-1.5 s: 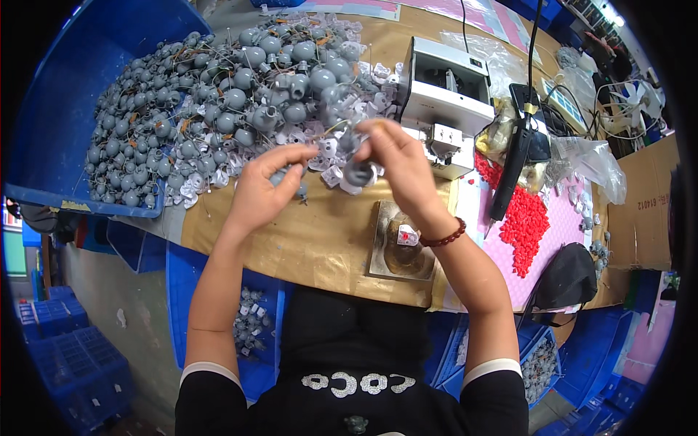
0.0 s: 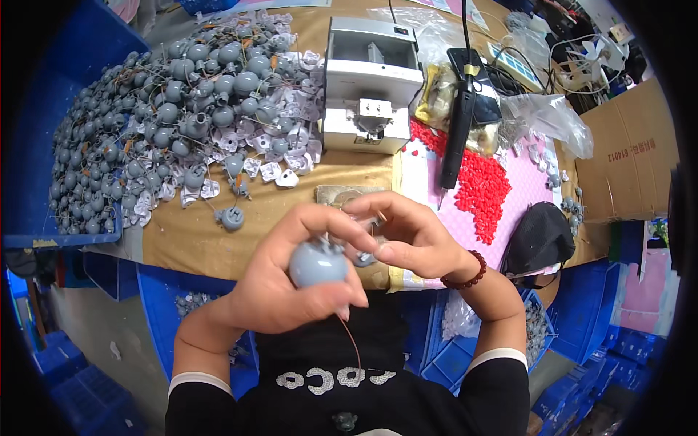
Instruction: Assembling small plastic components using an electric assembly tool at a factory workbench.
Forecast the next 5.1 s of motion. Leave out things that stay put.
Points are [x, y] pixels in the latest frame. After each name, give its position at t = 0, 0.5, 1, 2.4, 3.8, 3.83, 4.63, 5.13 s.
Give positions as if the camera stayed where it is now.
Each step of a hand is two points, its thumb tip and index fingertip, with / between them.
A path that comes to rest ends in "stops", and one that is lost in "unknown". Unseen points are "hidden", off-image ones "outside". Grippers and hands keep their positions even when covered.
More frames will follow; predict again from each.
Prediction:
gray plastic ball assembly with wire: [325, 262] [331, 266] [324, 252] [404, 213] [354, 206] [356, 206] [356, 207] [355, 219]
black electric screwdriver: [459, 133] [459, 133] [459, 133] [459, 133] [459, 133] [458, 131] [458, 55] [404, 110]
left hand: [344, 297]/[344, 228] [335, 271]/[338, 252] [326, 255]/[332, 238] [333, 239]/[346, 220] [345, 227]/[349, 205] stops
right hand: [372, 250]/[351, 204] [365, 241]/[357, 227] [365, 239]/[354, 225] [395, 219]/[393, 203] [416, 155]/[436, 132] [435, 142]/[459, 121] [387, 61]/[413, 49] [340, 161]/[366, 102]

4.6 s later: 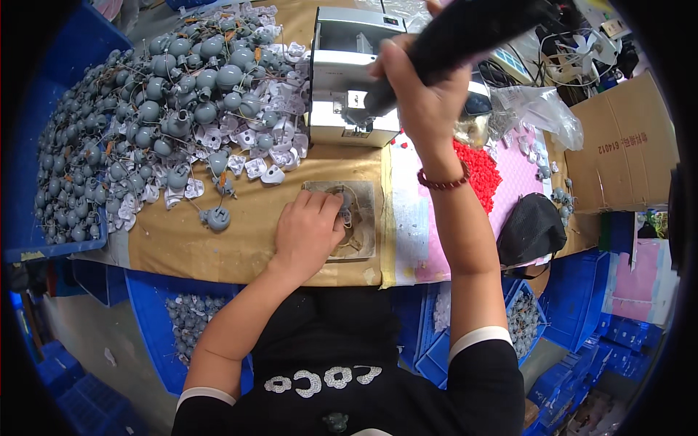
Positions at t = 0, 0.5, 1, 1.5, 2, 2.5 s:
black electric screwdriver: [453, 44] [394, 101] [403, 126] [395, 159] [443, 106] [445, 118]
right hand: [377, 50]/[404, 37] [327, 156]/[353, 94] [326, 190]/[356, 113] [326, 203]/[344, 135] [414, 118]/[437, 99] [364, 188]/[368, 175]

